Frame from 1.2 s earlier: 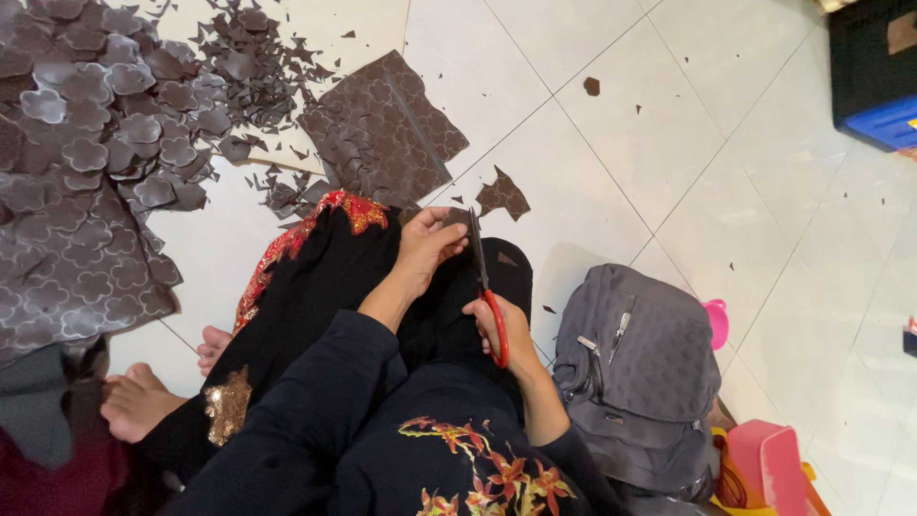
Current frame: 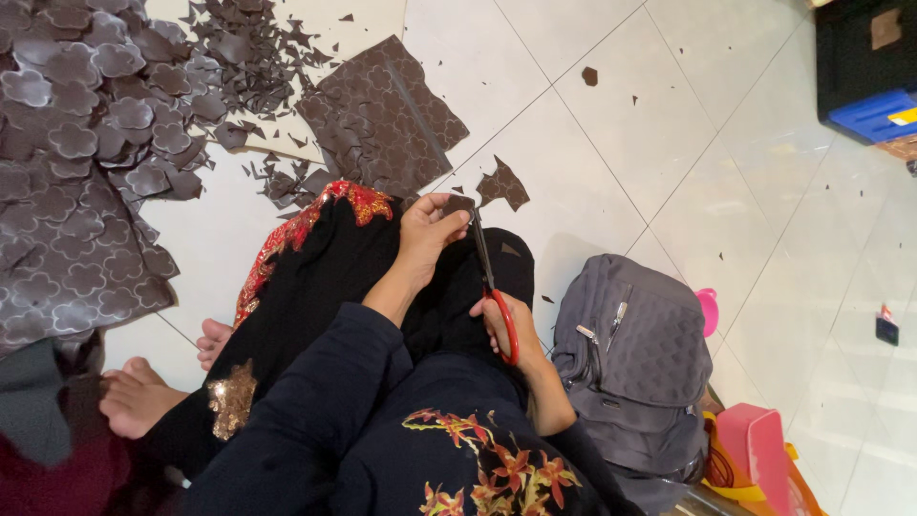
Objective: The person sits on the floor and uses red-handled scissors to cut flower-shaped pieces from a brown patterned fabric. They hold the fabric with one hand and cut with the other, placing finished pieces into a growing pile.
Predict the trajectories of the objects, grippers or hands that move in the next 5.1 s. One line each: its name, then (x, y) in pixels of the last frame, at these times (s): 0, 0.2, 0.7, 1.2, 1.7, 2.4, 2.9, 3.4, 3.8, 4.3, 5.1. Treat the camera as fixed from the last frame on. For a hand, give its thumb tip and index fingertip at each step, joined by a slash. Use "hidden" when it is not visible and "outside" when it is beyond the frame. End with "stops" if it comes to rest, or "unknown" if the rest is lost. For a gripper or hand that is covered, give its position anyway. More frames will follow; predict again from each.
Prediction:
red-handled scissors: (490, 287) (490, 287) (490, 285) (508, 286) (500, 277) (505, 276) (500, 274) (498, 275) (495, 294) (488, 295) (487, 295)
small brown flower-shaped cutout: (460, 206) (460, 206) (459, 206) (429, 185) (17, 134) hidden hidden hidden hidden hidden hidden
brown patterned fabric piece: hidden hidden hidden (427, 222) (427, 222) (427, 222) (441, 220) (469, 162) (464, 203) (475, 197) (478, 199)
left hand: (466, 212)/(457, 197) (466, 212)/(459, 198) (466, 211)/(462, 198) (435, 185)/(427, 173) (50, 133)/outside (387, 155)/(387, 130) (429, 219)/(426, 192) (450, 168)/(440, 159) (451, 224)/(447, 202) (462, 218)/(460, 195) (468, 224)/(462, 201)
right hand: (486, 299)/(477, 314) (487, 298)/(481, 318) (486, 297)/(480, 316) (515, 288)/(480, 302) (499, 278)/(478, 299) (501, 277)/(479, 300) (499, 275)/(476, 300) (500, 275)/(470, 294) (491, 307)/(470, 307) (483, 313)/(472, 316) (483, 311)/(470, 317)

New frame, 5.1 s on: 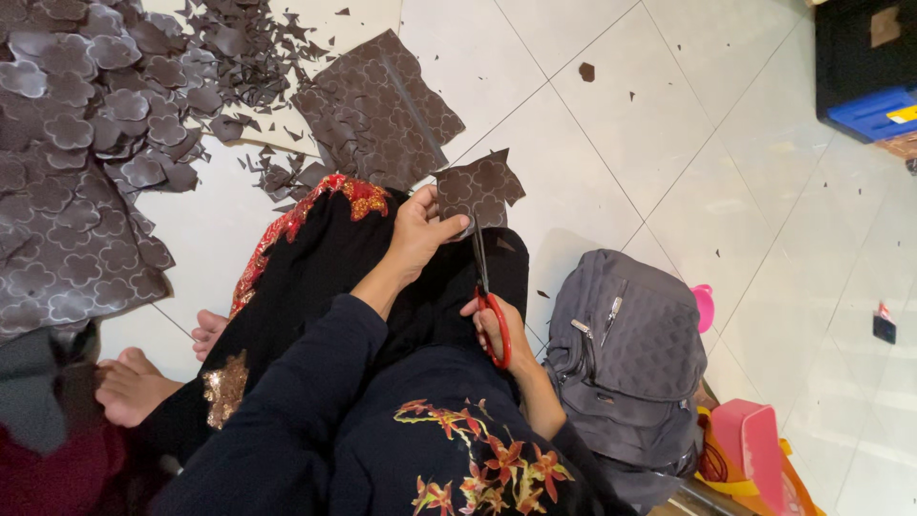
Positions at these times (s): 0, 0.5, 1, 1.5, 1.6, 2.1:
right hand: (480, 307)/(468, 313) (487, 312)/(477, 319) (488, 310)/(480, 319) (491, 304)/(486, 320) stops

